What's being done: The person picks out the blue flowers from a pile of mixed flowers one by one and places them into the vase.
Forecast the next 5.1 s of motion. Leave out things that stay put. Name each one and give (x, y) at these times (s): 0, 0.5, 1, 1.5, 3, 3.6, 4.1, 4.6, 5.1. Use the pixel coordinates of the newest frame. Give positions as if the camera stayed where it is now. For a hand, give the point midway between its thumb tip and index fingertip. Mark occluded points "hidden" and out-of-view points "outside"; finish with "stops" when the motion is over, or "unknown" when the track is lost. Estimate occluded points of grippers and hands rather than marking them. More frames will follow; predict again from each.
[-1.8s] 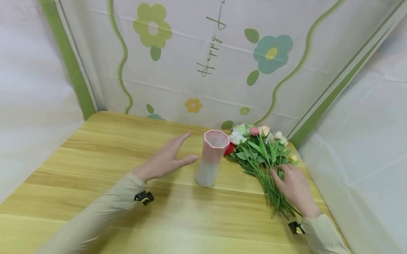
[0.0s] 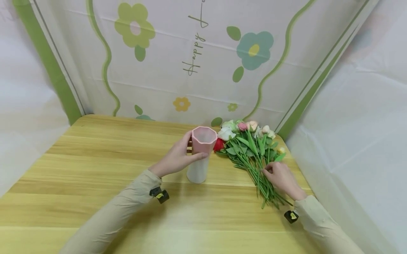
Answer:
pink tulip: (256, 157) (258, 156) (258, 156) (258, 157) (244, 156) (227, 167) (219, 172) (210, 176) (210, 178)
right hand: (264, 173) (268, 173) (267, 174) (265, 173) (252, 182) (232, 188) (224, 189) (211, 187) (215, 184)

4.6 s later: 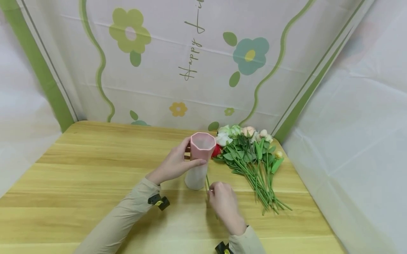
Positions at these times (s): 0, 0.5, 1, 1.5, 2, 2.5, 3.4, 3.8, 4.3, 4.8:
pale green rose: (252, 163) (252, 163) (252, 163) (252, 163) (252, 163) (253, 164) (254, 163) (255, 162) (253, 160) (245, 159)
right hand: (209, 195) (213, 191) (243, 181) (266, 175) (267, 177) (259, 182) (263, 185) (262, 181) (259, 179) (249, 184)

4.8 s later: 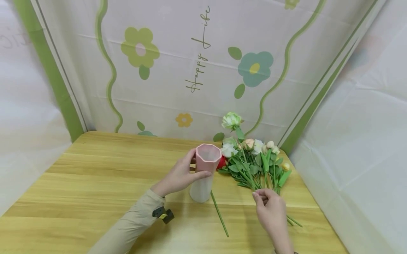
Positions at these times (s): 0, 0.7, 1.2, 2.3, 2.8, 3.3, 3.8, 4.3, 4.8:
pale green rose: (249, 171) (229, 181) (222, 186) (215, 196) stops
right hand: (255, 196) (236, 207) (231, 211) (219, 219) (229, 212) (246, 205) (251, 205) (268, 200) (270, 199)

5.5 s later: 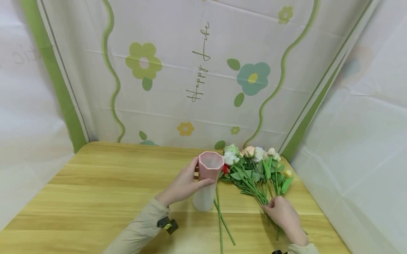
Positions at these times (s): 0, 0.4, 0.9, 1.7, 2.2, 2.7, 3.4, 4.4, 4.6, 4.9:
pale peach tulip: (268, 181) (269, 182) (270, 183) (272, 181) (267, 180) (261, 180) (246, 177) (232, 181) (229, 186) (224, 191)
right hand: (268, 213) (273, 215) (276, 214) (274, 207) (272, 205) (267, 205) (252, 205) (240, 206) (237, 208) (231, 211)

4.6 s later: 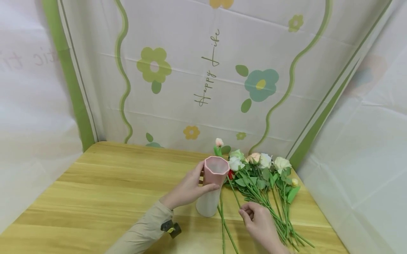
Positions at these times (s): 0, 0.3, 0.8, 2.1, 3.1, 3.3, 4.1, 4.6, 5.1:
pale peach tulip: (233, 192) (229, 196) (221, 206) stops
right hand: (241, 214) (235, 217) (225, 226) (233, 221) (273, 211) (275, 213) (278, 220) stops

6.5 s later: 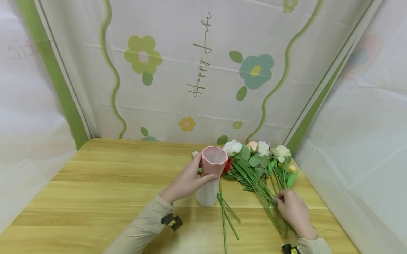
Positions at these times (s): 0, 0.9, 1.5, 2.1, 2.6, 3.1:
white rose: (259, 180) (269, 166) (269, 163) (262, 164) (239, 172) (224, 182)
right hand: (276, 203) (280, 187) (279, 186) (267, 190) (247, 197) (234, 201)

